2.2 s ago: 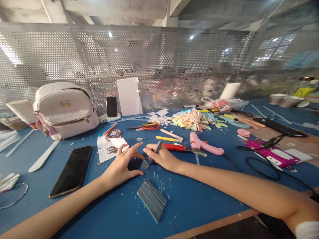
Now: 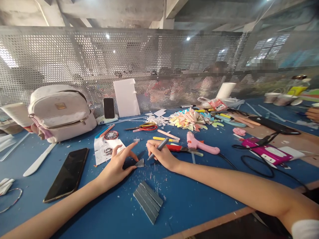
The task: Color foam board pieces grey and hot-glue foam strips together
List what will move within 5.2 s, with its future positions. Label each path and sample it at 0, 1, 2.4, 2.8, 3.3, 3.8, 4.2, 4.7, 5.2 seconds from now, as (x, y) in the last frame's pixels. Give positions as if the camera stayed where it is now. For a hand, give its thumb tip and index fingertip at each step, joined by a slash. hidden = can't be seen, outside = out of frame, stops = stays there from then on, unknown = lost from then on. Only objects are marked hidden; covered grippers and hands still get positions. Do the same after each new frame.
grey marker pen: (158, 149) (156, 152) (149, 159) stops
small grey foam triangle: (140, 163) (140, 166) (139, 169) stops
right hand: (145, 142)/(152, 155) (142, 147)/(148, 157) (138, 150)/(144, 164) (138, 150)/(143, 164) (139, 149)/(143, 163) (139, 148)/(144, 162) (139, 147)/(143, 161) (140, 146)/(144, 161) (140, 144)/(145, 160)

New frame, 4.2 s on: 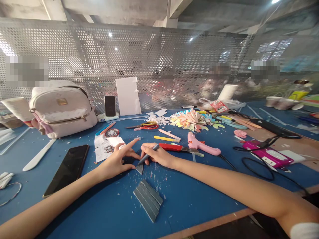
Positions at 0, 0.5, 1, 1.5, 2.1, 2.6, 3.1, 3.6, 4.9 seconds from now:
grey marker pen: (149, 155) (149, 155) (151, 155) (150, 154) (151, 154) (151, 153) stops
small grey foam triangle: (140, 169) (140, 168) (139, 167) (139, 169) (140, 168) (140, 168) (140, 169) (141, 167) (139, 162)
right hand: (140, 146)/(144, 160) (141, 144)/(145, 159) (142, 143)/(146, 159) (142, 142)/(145, 158) (141, 141)/(145, 158) (142, 140)/(146, 157) (142, 140)/(146, 156) (147, 136)/(149, 153) (143, 142)/(146, 154)

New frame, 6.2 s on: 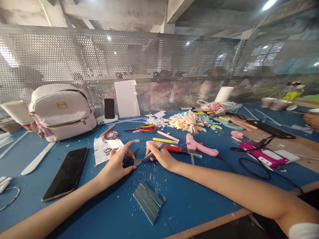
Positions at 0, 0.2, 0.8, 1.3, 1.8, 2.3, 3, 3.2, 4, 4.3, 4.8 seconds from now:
grey marker pen: (153, 152) (153, 152) (153, 152) (152, 160) stops
small white foam triangle: hidden (120, 171) (125, 173) (142, 174) (143, 175) stops
left hand: (136, 162)/(136, 149) (131, 159)/(134, 147) (123, 169)/(122, 165) (139, 171)/(138, 168) (127, 169)/(141, 176) stops
right hand: (145, 141)/(149, 155) (146, 140)/(149, 154) (146, 141)/(148, 155) (144, 150)/(148, 164) (140, 154)/(148, 166) (142, 151)/(148, 166) (142, 150)/(147, 165) (142, 149)/(149, 167) stops

